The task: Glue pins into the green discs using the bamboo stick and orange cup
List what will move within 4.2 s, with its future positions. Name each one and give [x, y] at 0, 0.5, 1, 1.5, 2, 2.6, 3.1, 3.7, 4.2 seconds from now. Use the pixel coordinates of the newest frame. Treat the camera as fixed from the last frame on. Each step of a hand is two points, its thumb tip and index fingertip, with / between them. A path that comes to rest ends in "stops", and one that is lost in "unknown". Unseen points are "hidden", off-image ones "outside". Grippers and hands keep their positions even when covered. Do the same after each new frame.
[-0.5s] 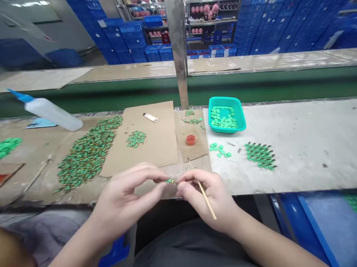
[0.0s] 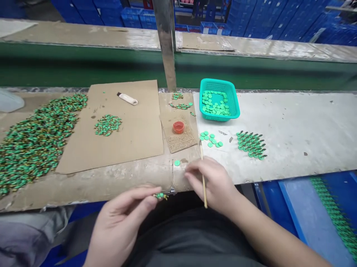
bamboo stick with needle tip: [204, 178] [200, 165] [217, 144] [215, 148] [217, 156] [196, 135] [184, 132] [205, 137] hidden
green and gold pin: [161, 196] [171, 161] [176, 160] [178, 160] stops
left hand: [155, 196]/[158, 193] [165, 160]/[168, 162] [172, 159]/[175, 161] [175, 161]/[178, 162] [177, 162]/[178, 163] [177, 161]/[177, 160] stops
right hand: [183, 178]/[183, 181] [198, 170]/[184, 150] [203, 156]/[201, 153] [201, 157]/[201, 159] [201, 162]/[202, 170] [178, 152]/[178, 150] [174, 151]/[174, 148] [183, 156]/[189, 166] unknown

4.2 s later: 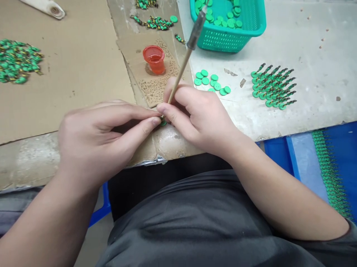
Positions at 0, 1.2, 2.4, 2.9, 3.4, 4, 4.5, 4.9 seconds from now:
bamboo stick with needle tip: hidden [192, 118] [210, 83] [192, 110] [227, 95] [221, 106] [220, 98] [198, 94]
green disc: [163, 122] hidden hidden hidden [156, 126] [151, 148] [165, 130] [167, 132]
green and gold pin: [162, 119] hidden [161, 120] [153, 118] [143, 117] [121, 131] [160, 127] [164, 131]
left hand: [156, 115]/[161, 115] [150, 119]/[163, 122] [154, 118]/[161, 121] [149, 118]/[159, 124] [140, 110]/[145, 117] [123, 112]/[128, 129] [154, 131]/[163, 129] [160, 132]/[165, 131]

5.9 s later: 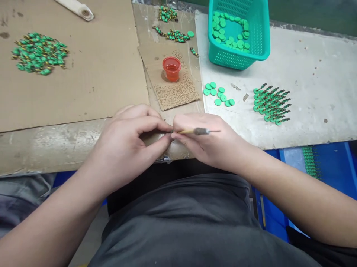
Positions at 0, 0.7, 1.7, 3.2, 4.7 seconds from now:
bamboo stick with needle tip: [192, 131] [215, 115] [235, 110] [238, 122] [233, 146]
right hand: [172, 134]/[176, 147] [175, 132]/[180, 143] [188, 125]/[191, 137] [210, 126]/[204, 142] [207, 123]/[192, 131]

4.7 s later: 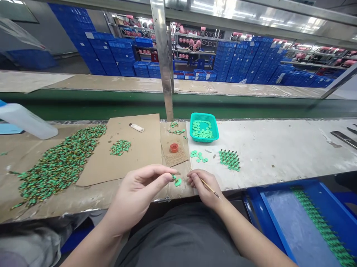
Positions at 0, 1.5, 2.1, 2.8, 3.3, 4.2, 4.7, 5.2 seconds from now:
bamboo stick with needle tip: [207, 185] [222, 188] [220, 189] [221, 195] [278, 218] [296, 212] [265, 180] [234, 176]
green disc: [178, 182] [200, 179] [199, 181] [198, 180] [230, 162] hidden hidden hidden
green and gold pin: [175, 178] [198, 176] [197, 179] hidden hidden hidden hidden hidden
left hand: [179, 172]/[176, 175] [197, 171]/[193, 178] [198, 169]/[193, 181] [197, 171]/[191, 180] [231, 162]/[227, 165] [212, 162]/[209, 162] [202, 152]/[198, 153] [171, 173]/[173, 173]
right hand: [190, 173]/[185, 178] [198, 180]/[197, 180] [197, 181]/[196, 182] [200, 184]/[197, 185] [256, 194]/[251, 194] [268, 192]/[257, 191] [256, 189]/[262, 164] [231, 174]/[216, 169]

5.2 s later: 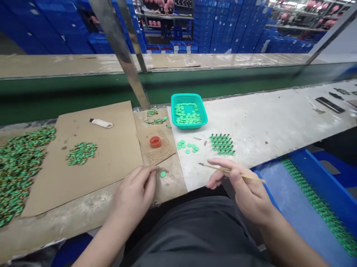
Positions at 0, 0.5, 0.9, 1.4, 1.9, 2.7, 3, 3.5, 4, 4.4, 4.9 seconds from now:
bamboo stick with needle tip: [231, 172] [172, 124] [160, 127] [160, 127] [162, 140] [178, 165] [174, 169] [177, 156] [178, 165] [180, 170] [179, 168]
left hand: [154, 175]/[159, 173] [155, 187]/[162, 180] [155, 194]/[162, 187] [156, 193]/[163, 187] [156, 194]/[164, 188] [158, 197]/[164, 187] stops
right hand: [227, 170]/[208, 166] [155, 127]/[165, 135] [146, 133]/[154, 141] [146, 133]/[154, 141] [149, 145]/[156, 153] [163, 171]/[160, 172] [158, 174]/[158, 177] [162, 159]/[165, 163] [167, 167]/[162, 165] [161, 173]/[162, 180] [160, 173]/[162, 180]

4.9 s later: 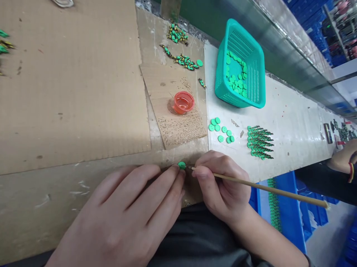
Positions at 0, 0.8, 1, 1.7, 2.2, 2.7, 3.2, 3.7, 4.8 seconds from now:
bamboo stick with needle tip: [254, 185] [307, 100] [249, 51] [239, 54] [254, 176] [251, 176] [257, 176] [251, 172] [249, 170]
right hand: [193, 169]/[199, 185] [224, 94]/[220, 111] [189, 69]/[206, 100] [184, 69]/[200, 98] [198, 170]/[203, 182] [191, 169]/[198, 184] [195, 169]/[201, 181] [189, 166]/[197, 179] [188, 168]/[196, 180]

